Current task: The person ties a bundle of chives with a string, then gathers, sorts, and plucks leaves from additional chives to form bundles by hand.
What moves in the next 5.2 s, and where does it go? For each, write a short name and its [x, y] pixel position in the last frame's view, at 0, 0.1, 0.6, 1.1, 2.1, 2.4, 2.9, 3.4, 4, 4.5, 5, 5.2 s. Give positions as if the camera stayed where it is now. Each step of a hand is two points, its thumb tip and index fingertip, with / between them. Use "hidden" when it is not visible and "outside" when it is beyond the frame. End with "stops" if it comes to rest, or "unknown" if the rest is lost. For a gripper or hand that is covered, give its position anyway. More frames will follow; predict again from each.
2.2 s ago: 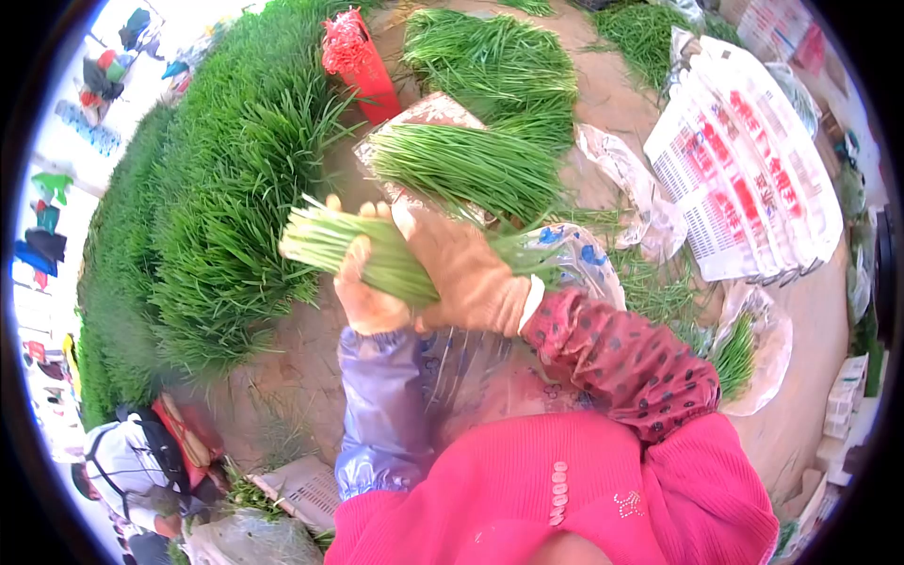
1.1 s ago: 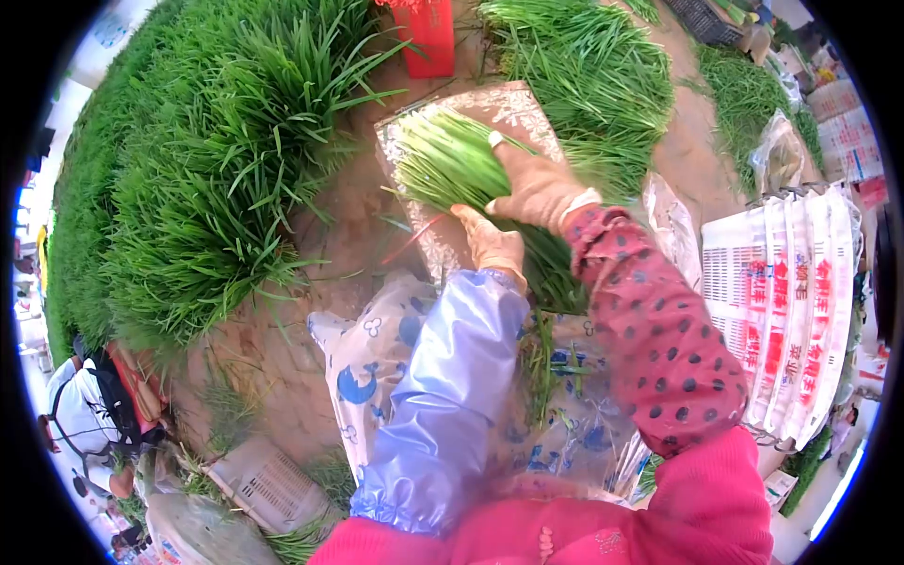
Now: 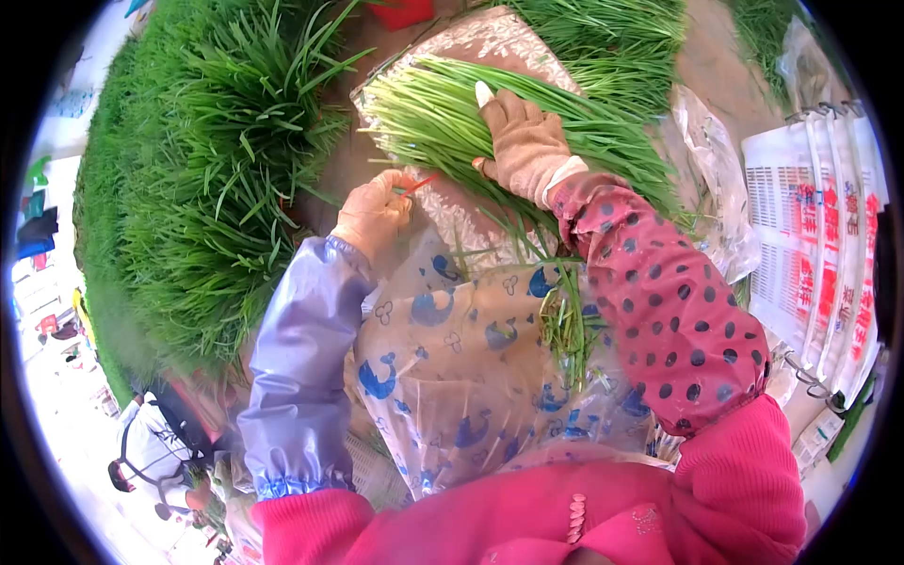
large bundle of green chives: [511, 133] [510, 127] [523, 131] [510, 141] [521, 161] [513, 155] [510, 157] [491, 148] [493, 154] [496, 146] [508, 151] [514, 155]
red string: [420, 185] [418, 171] hidden hidden [542, 99] [522, 100] [504, 89] [485, 99] [486, 96] [484, 93] [484, 100] [481, 104]
left hand: [398, 204]/[409, 184] [407, 184]/[416, 147] [447, 129]/[461, 87] [445, 131]/[462, 85] [448, 150]/[482, 96] [453, 146]/[480, 100] [452, 148]/[479, 95] [448, 148]/[469, 95] [418, 182]/[444, 163] [458, 147]/[469, 145] [483, 114]/[484, 118] [485, 112]/[484, 117]
right hand: [480, 157]/[493, 103] [483, 162]/[494, 103] [501, 161]/[508, 108] [515, 77]/[514, 70] [545, 115]/[550, 110] [529, 93]/[535, 90] [501, 90]/[509, 86] [481, 97]/[488, 103] [489, 98]/[496, 98] [484, 96]/[494, 99] [488, 102]/[494, 103] [489, 104]/[494, 102]

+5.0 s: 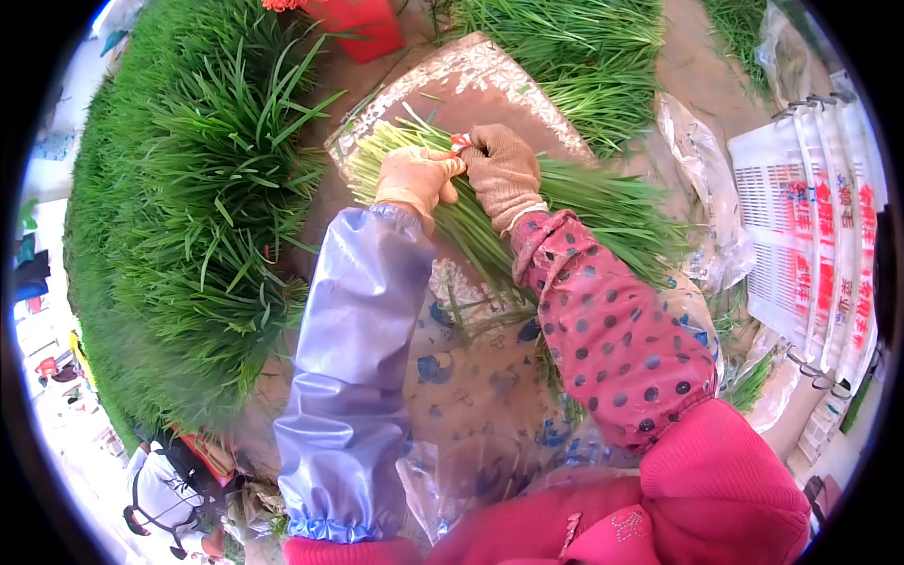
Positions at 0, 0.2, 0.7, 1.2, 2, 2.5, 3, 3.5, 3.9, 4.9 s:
large bundle of green chives: [487, 201] [494, 203] [502, 207] [502, 211] [501, 210] [502, 213] [502, 210] stops
left hand: [458, 162]/[459, 166] [460, 160]/[460, 164] [448, 166]/[453, 168] [456, 162]/[458, 167] [459, 165]/[460, 172] [456, 162]/[460, 170] [458, 161]/[462, 172] [429, 214]/[436, 205] [410, 214]/[409, 200] [459, 160]/[447, 134]
right hand: [462, 148]/[468, 147] [464, 150]/[468, 147] [468, 161]/[465, 156] [459, 167]/[454, 157] [466, 165]/[459, 149] [464, 165]/[455, 150] [463, 163]/[459, 146] [466, 157]/[459, 140] [471, 151]/[461, 135] [475, 138]/[469, 132]

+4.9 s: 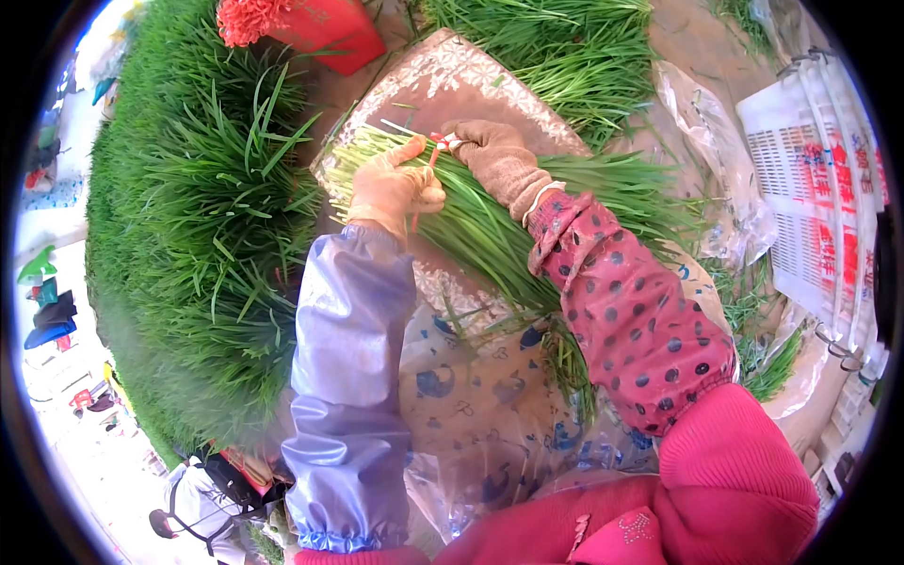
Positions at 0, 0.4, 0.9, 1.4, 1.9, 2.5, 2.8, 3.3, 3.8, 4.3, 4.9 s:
large bundle of green chives: [487, 209] [487, 212] [488, 213] [491, 213] [489, 215] [489, 219] [481, 219] [539, 200] [514, 215] [503, 233] [507, 171]
red string: [435, 153] [435, 155] [440, 159] [434, 162] [421, 205] [418, 209] [423, 183] [412, 226] [424, 197] [423, 285] [427, 239]
left hand: [432, 171]/[420, 144] [434, 171]/[425, 143] [437, 173]/[426, 146] [438, 170]/[425, 147] [362, 139]/[383, 119] [345, 157]/[353, 142] [422, 201]/[414, 123] [411, 192]/[411, 182] [429, 192]/[435, 189] [358, 246]/[368, 228] [403, 221]/[402, 208]
right hand: [451, 143]/[445, 137] [446, 150]/[439, 135] [442, 164]/[431, 150] [440, 161]/[428, 150] [430, 172]/[427, 160] [424, 176]/[426, 163] [424, 154]/[413, 147] [415, 159]/[416, 157] [571, 252]/[560, 164] outside/[334, 11] [537, 22]/[428, 25]

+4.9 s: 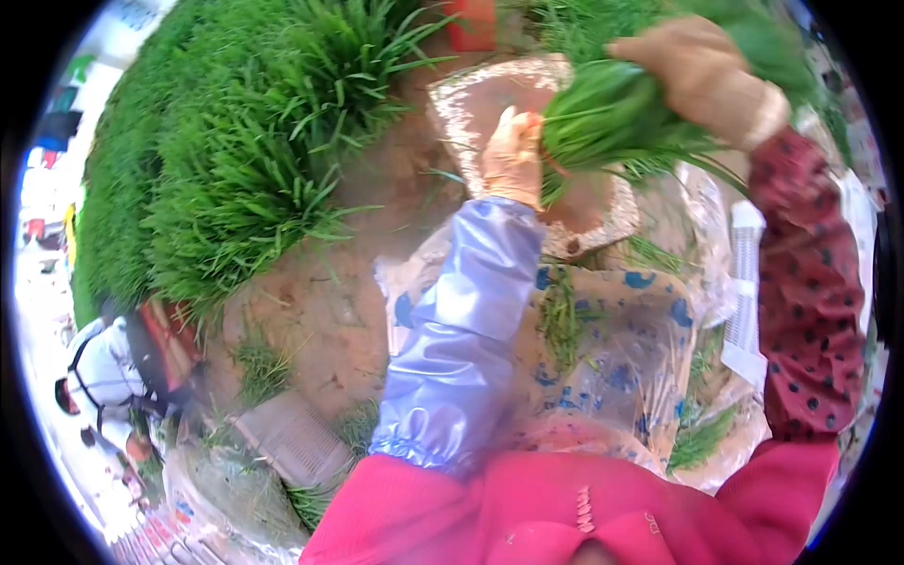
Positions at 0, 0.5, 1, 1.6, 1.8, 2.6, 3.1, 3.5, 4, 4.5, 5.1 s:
large bundle of green chives: [614, 113] [591, 144] [595, 145] [583, 139] [591, 145] [607, 147] [614, 148] [375, 57] [303, 148] [301, 146] hidden
red string: [541, 141] [546, 165] [550, 169] hidden hidden [540, 207] [519, 253] [432, 186] hidden hidden hidden
left hand: [536, 122]/[535, 118] [544, 148]/[543, 144] [546, 202]/[529, 123] [545, 153]/[535, 112] [543, 154]/[528, 123] [588, 173]/[572, 100] [588, 171]/[597, 97] [397, 144]/[361, 110] [329, 164]/[312, 176] [302, 153]/[249, 171] [478, 68]/[414, 24]
right hand: [654, 64]/[624, 45] [570, 159]/[570, 155] [546, 132]/[539, 133] [540, 141]/[532, 137] [541, 149]/[534, 145] [550, 240]/[542, 246] [651, 167]/[620, 152] [412, 114]/[412, 97] [327, 153]/[324, 111] [566, 224]/[570, 168] [784, 331]/[788, 313]

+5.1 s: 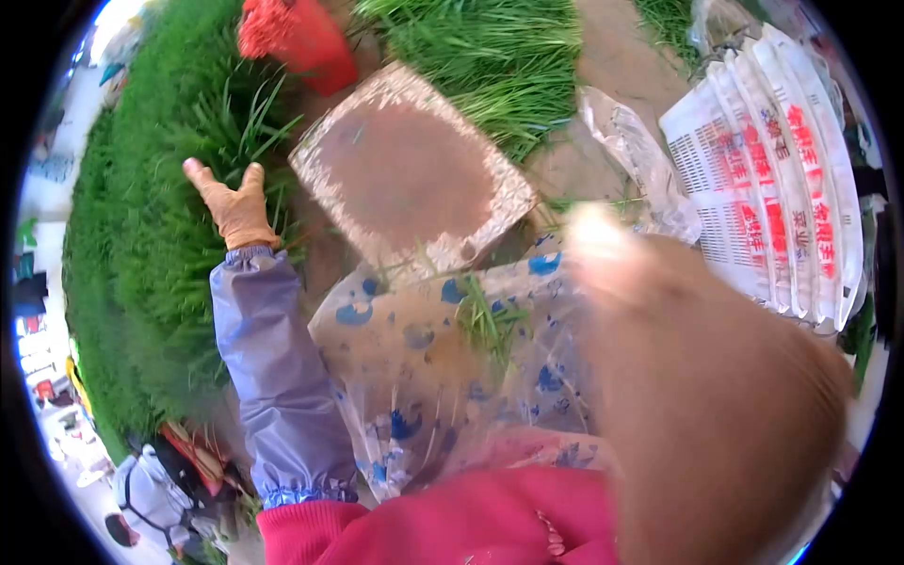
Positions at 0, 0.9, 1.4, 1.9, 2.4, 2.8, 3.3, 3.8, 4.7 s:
handful of green chives: hidden [501, 99] [512, 110] [522, 107] [527, 100] [536, 94] [545, 95] [535, 92] [529, 93]
left hand: [254, 163]/[190, 161] [382, 227]/[384, 143] [379, 229]/[384, 143] [381, 231]/[377, 144] [490, 117]/[509, 77] [476, 124]/[487, 103] [515, 43]/[480, 47] [548, 65]/[537, 75] [518, 126]/[512, 119]
right hand: [626, 356]/[637, 314] [484, 126]/[456, 94] [488, 133]/[469, 123] [495, 124]/[489, 110] [517, 115]/[520, 98] [527, 100]/[538, 85] [533, 103]/[544, 88] [526, 102]/[541, 78] [519, 102]/[522, 90]

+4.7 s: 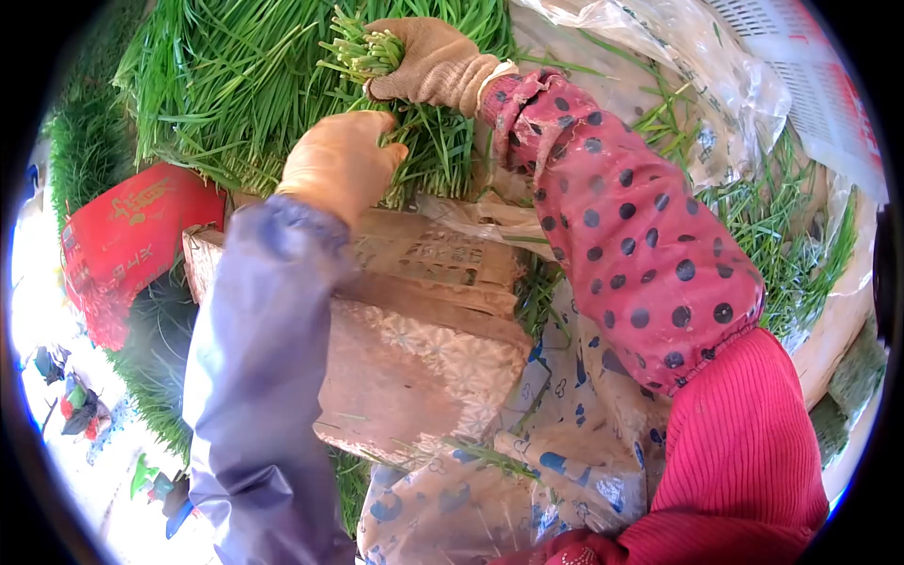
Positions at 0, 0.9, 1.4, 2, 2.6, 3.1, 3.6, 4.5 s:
handful of green chives: [370, 54] [373, 92] [378, 67] [379, 98] [363, 67] [370, 57] [473, 45] hidden
left hand: [401, 139]/[384, 127] [367, 89]/[388, 93] [330, 121]/[293, 89] [345, 127]/[360, 111] [410, 159]/[396, 116] [349, 115]/[314, 88] [404, 169]/[386, 129] outside/[677, 478]
right hand: [368, 88]/[360, 56] [411, 129]/[349, 73] [386, 101]/[365, 46] [388, 121]/[357, 72] [376, 100]/[353, 46] [382, 90]/[371, 41] outside unknown

